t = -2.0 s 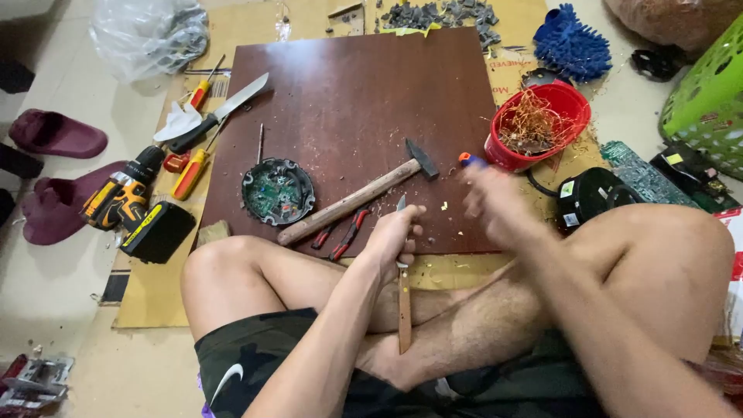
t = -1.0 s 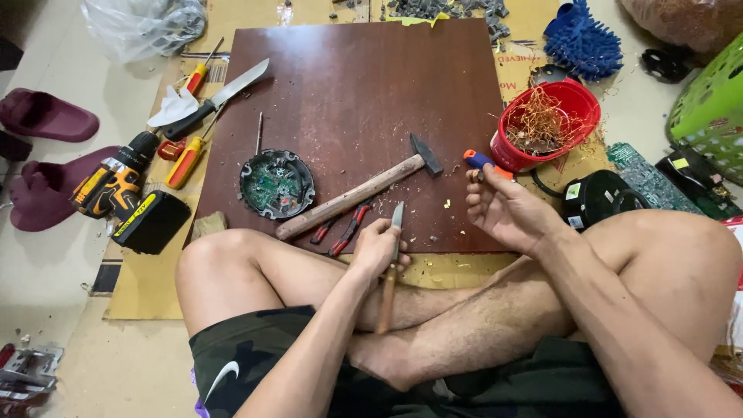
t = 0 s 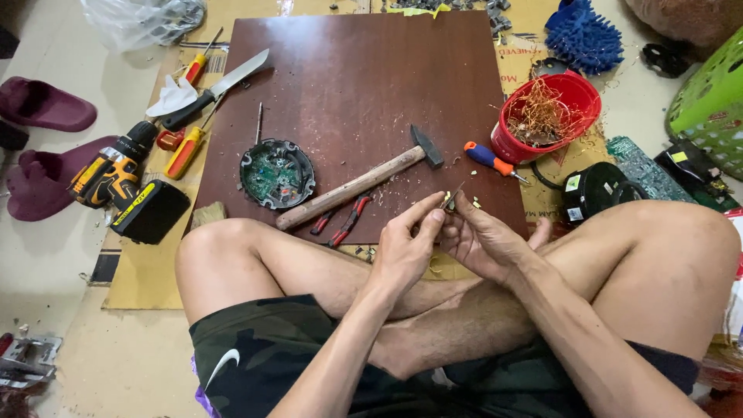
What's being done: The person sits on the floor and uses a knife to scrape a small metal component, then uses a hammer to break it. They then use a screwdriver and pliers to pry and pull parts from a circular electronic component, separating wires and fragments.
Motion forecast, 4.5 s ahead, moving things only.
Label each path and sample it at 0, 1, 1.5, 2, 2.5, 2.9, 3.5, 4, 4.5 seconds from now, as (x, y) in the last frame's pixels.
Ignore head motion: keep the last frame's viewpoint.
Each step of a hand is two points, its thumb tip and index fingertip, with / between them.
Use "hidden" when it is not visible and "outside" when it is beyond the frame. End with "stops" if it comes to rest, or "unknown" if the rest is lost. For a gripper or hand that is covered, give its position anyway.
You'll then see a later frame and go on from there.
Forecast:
small wooden-handled knife: (433, 221) (428, 223) (412, 218) (404, 276) (405, 270) (407, 284) (407, 288) (410, 288) (416, 299)
small copper-wound metal component: (448, 206) (440, 217) (428, 214) (429, 215) (435, 209) (441, 207) (441, 205) (441, 205) (434, 212)
left hand: (438, 217)/(444, 196) (431, 216)/(440, 207) (421, 211)/(425, 205) (415, 222)/(423, 214) (416, 218)/(424, 210) (427, 233)/(428, 240) (424, 231)/(431, 242) stops
right hand: (461, 191)/(447, 208) (443, 207)/(444, 218) (434, 219)/(425, 207) (435, 222)/(434, 210) (444, 207)/(435, 206) (448, 204)/(439, 195) (449, 202)/(439, 191) (448, 205)/(439, 197) (437, 214)/(432, 207)

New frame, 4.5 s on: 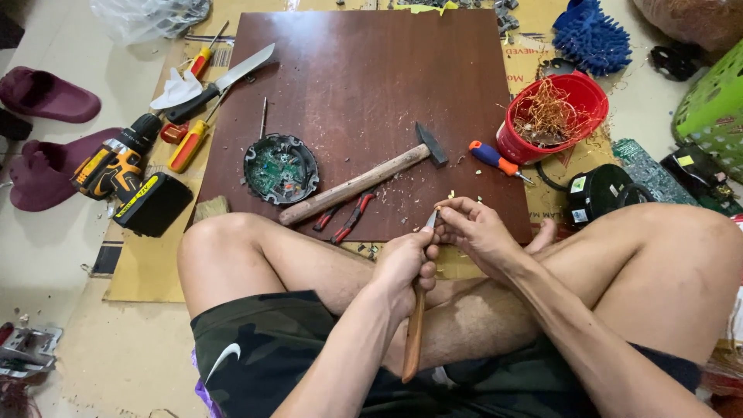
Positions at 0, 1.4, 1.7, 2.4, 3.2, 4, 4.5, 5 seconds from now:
small wooden-handled knife: (419, 295) (409, 284) (409, 283) (420, 293) (374, 236) (409, 283) stops
left hand: (425, 228)/(432, 239) (427, 229)/(433, 244) (431, 225)/(436, 241) (430, 225)/(438, 240) (371, 175)/(382, 195) (428, 224)/(434, 229) stops

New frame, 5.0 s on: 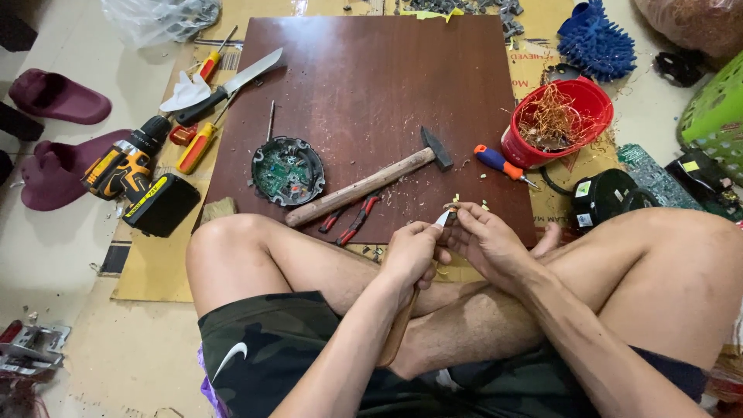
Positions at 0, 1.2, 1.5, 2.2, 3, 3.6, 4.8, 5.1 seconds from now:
small wooden-handled knife: (416, 287) (419, 266) (418, 267) (412, 288) (411, 289) (414, 295) (414, 292) (428, 300)
right hand: (458, 209)/(448, 204) (463, 203)/(452, 197) (461, 202)/(449, 196) (457, 207)/(447, 202) (451, 214)/(442, 204) (452, 217)/(450, 204) (463, 210)/(462, 198) (459, 214)/(457, 200)

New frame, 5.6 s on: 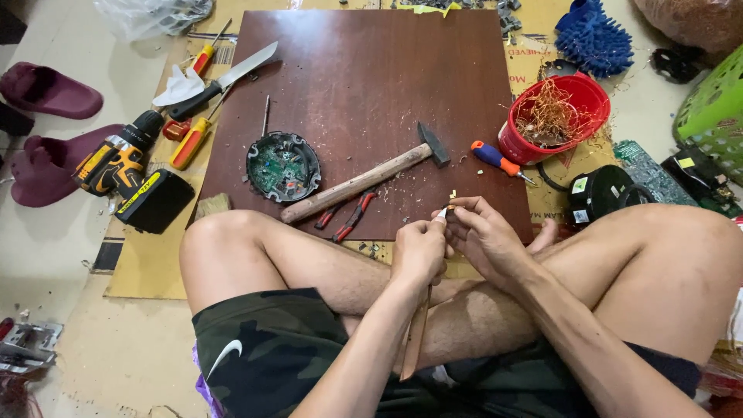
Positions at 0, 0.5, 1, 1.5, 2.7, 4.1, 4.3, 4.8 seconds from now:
small wooden-handled knife: (425, 294) (430, 300) (450, 302) (442, 301) (434, 297) (427, 304) (377, 259) (423, 293)
small copper-wound metal component: (449, 209) (451, 217) (457, 216) (459, 219) (463, 212) hidden (464, 217) (457, 216)
left hand: (438, 223)/(448, 242) (440, 222)/(454, 238) (444, 219)/(456, 232) (447, 218)/(455, 233) (453, 219)/(464, 238) (441, 216)/(441, 237) (374, 178)/(386, 194) (443, 225)/(453, 246)
right hand: (454, 208)/(451, 199) (454, 215)/(454, 205) (464, 210)/(462, 205) (466, 207)/(465, 207) (468, 204)/(470, 198) (450, 214)/(451, 220) (468, 205)/(467, 207) (462, 206)/(454, 206)

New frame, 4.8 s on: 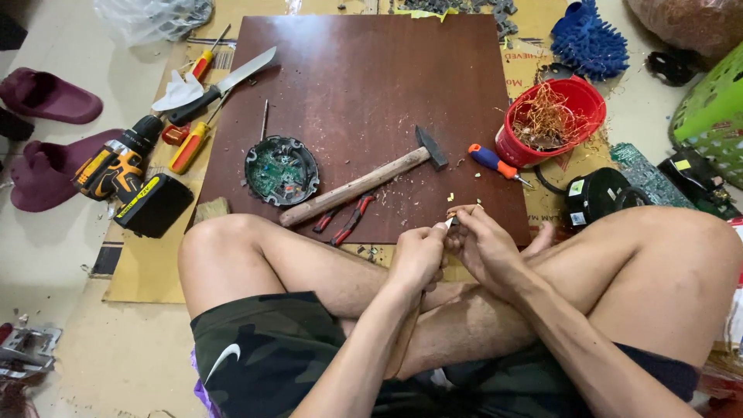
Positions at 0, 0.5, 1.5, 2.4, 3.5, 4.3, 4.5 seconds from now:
small wooden-handled knife: (419, 294) (422, 298) (368, 262) (397, 267) (409, 249) (409, 245) (409, 253)
left hand: (439, 226)/(448, 247) (438, 222)/(451, 242) (368, 192)/(380, 205) (439, 231)/(432, 219) (452, 236)/(447, 230) (451, 229)/(446, 221) (446, 218)/(434, 205)
right hand: (458, 208)/(450, 207) (460, 205)/(453, 207) (462, 214)/(451, 213) (445, 224)/(443, 215) (453, 224)/(448, 226) (456, 219)/(454, 220) (459, 210)/(447, 208)

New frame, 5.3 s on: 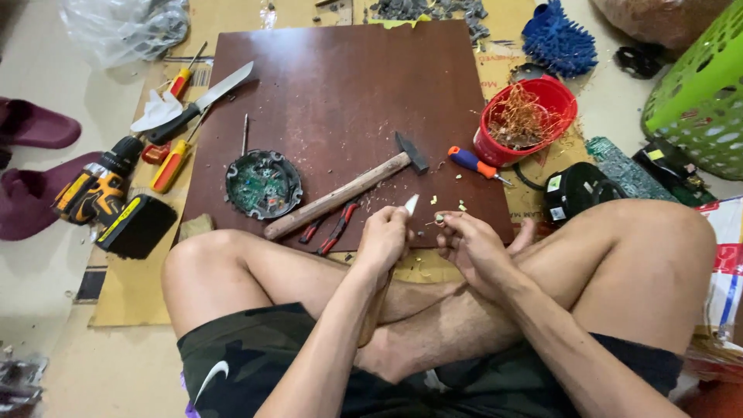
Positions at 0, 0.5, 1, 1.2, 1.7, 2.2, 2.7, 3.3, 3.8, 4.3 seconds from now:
small wooden-handled knife: (385, 272) (408, 255) (406, 252) (406, 252) (406, 252) (391, 287) stops
small copper-wound metal component: (440, 217) (456, 214) (459, 212) (459, 211) (458, 209) (432, 173) (408, 172) (402, 158) (403, 155) hidden
wooden-handled hammer: (349, 192) (349, 192) (349, 192) (349, 192) (349, 192) (348, 187) (348, 148) (357, 221) (353, 204) (382, 174)
left hand: (403, 214)/(413, 225) (431, 230)/(434, 243) (427, 230)/(431, 241) (429, 233)/(434, 242) (429, 231)/(433, 239) (359, 210)/(348, 195) (353, 158)/(345, 154) (362, 205)/(372, 229) (371, 204)/(365, 214) (392, 186)/(381, 195)
right hand: (446, 216)/(438, 213) (464, 209)/(454, 205) (470, 209)/(449, 200) (469, 209)/(450, 200) (467, 208)/(449, 199) (430, 177)/(429, 166) (417, 169)/(414, 164) (404, 165)/(406, 157) (411, 169)/(415, 141) (438, 167)/(432, 165)

